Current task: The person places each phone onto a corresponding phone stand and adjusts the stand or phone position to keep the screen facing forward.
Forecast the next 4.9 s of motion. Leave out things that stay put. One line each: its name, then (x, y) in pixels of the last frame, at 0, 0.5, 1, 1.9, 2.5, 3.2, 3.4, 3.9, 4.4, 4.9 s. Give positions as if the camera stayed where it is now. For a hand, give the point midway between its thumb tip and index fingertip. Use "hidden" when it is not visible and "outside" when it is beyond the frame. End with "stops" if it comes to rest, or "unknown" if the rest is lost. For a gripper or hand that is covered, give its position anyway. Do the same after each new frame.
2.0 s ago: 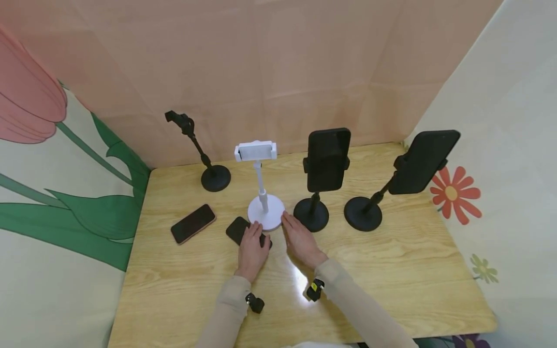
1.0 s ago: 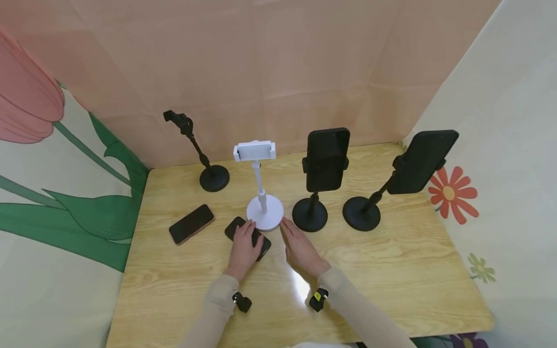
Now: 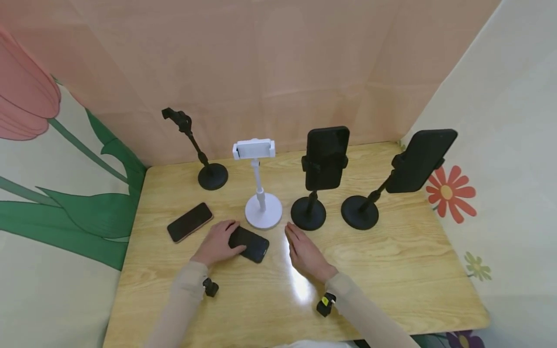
black phone: (249, 245) (247, 250) (249, 253) (273, 228) (280, 228) (280, 230) (281, 231) (281, 238) (281, 243) (281, 245)
left hand: (256, 235) (252, 246) (252, 252) (273, 232) (282, 230) (283, 233) (285, 232) (289, 238) (293, 245) (295, 249)
right hand: (301, 236) (300, 238) (299, 237) (306, 220) (310, 216) (312, 214) (312, 213) (306, 219) (300, 225) (299, 226)

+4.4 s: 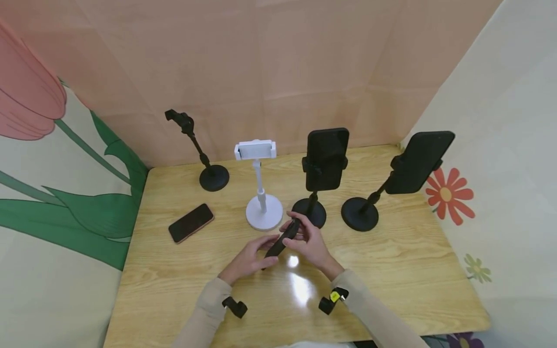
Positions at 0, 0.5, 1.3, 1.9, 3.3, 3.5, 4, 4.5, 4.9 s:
black phone: (281, 243) (281, 244) (283, 241) (283, 243) (285, 247) (284, 246) (278, 227) (275, 190) (272, 179)
left hand: (293, 245) (295, 250) (297, 247) (292, 245) (254, 150) stops
right hand: (300, 225) (299, 226) (299, 225) (299, 227) (299, 231) (298, 230) (289, 213) (288, 173) (282, 162)

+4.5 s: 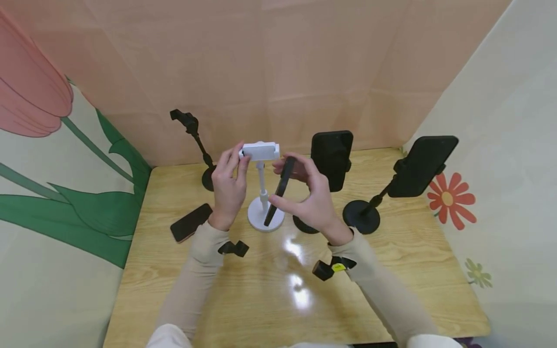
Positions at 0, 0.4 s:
black phone: (279, 190) (276, 179)
right hand: (292, 174) (287, 163)

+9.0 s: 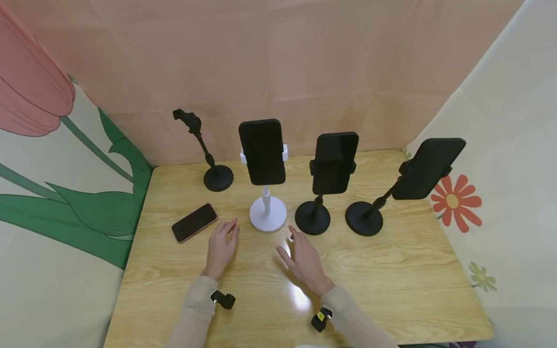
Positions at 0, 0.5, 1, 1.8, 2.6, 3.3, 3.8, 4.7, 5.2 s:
black phone stand: (208, 157) (208, 157) (208, 157) (208, 157) (209, 158) (215, 167) (219, 175) (220, 192) (221, 195)
left hand: (252, 223) (250, 225) (242, 216) (229, 188) (230, 192) (237, 201) (241, 207) (243, 223) (240, 224)
right hand: (298, 236) (301, 241) (302, 250) (303, 250) (303, 249) (301, 250) (301, 250) (269, 243) (256, 239)

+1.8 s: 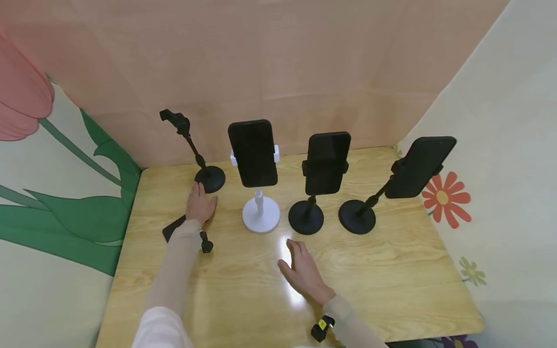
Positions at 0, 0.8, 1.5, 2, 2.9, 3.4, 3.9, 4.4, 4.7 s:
black phone stand: (198, 158) (200, 159) (206, 169) (210, 177) (212, 194) stops
left hand: (221, 189) (222, 193) (229, 202) (233, 209) (236, 225) (233, 226) (227, 221) stops
right hand: (297, 250) (297, 249) (295, 250) (295, 250) (263, 244) (249, 241) (245, 238) stops

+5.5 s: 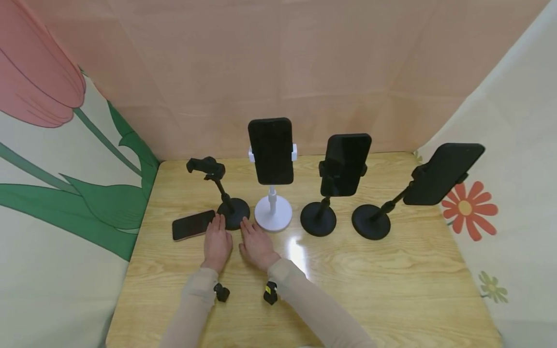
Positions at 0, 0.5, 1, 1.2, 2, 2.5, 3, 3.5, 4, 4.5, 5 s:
pink-edged phone: (194, 225) (194, 225) (194, 225) (194, 225) (194, 225) (195, 226) (196, 227) (196, 230) (201, 241) (219, 241) (246, 236)
left hand: (239, 223) (239, 224) (239, 224) (239, 224) (226, 222) (202, 228) (201, 228) (201, 236) (206, 245) (223, 244) (248, 239)
right hand: (255, 233) (256, 234) (256, 234) (256, 234) (263, 245) (266, 251) (266, 253) (266, 253) (267, 254) (273, 256) (282, 242)

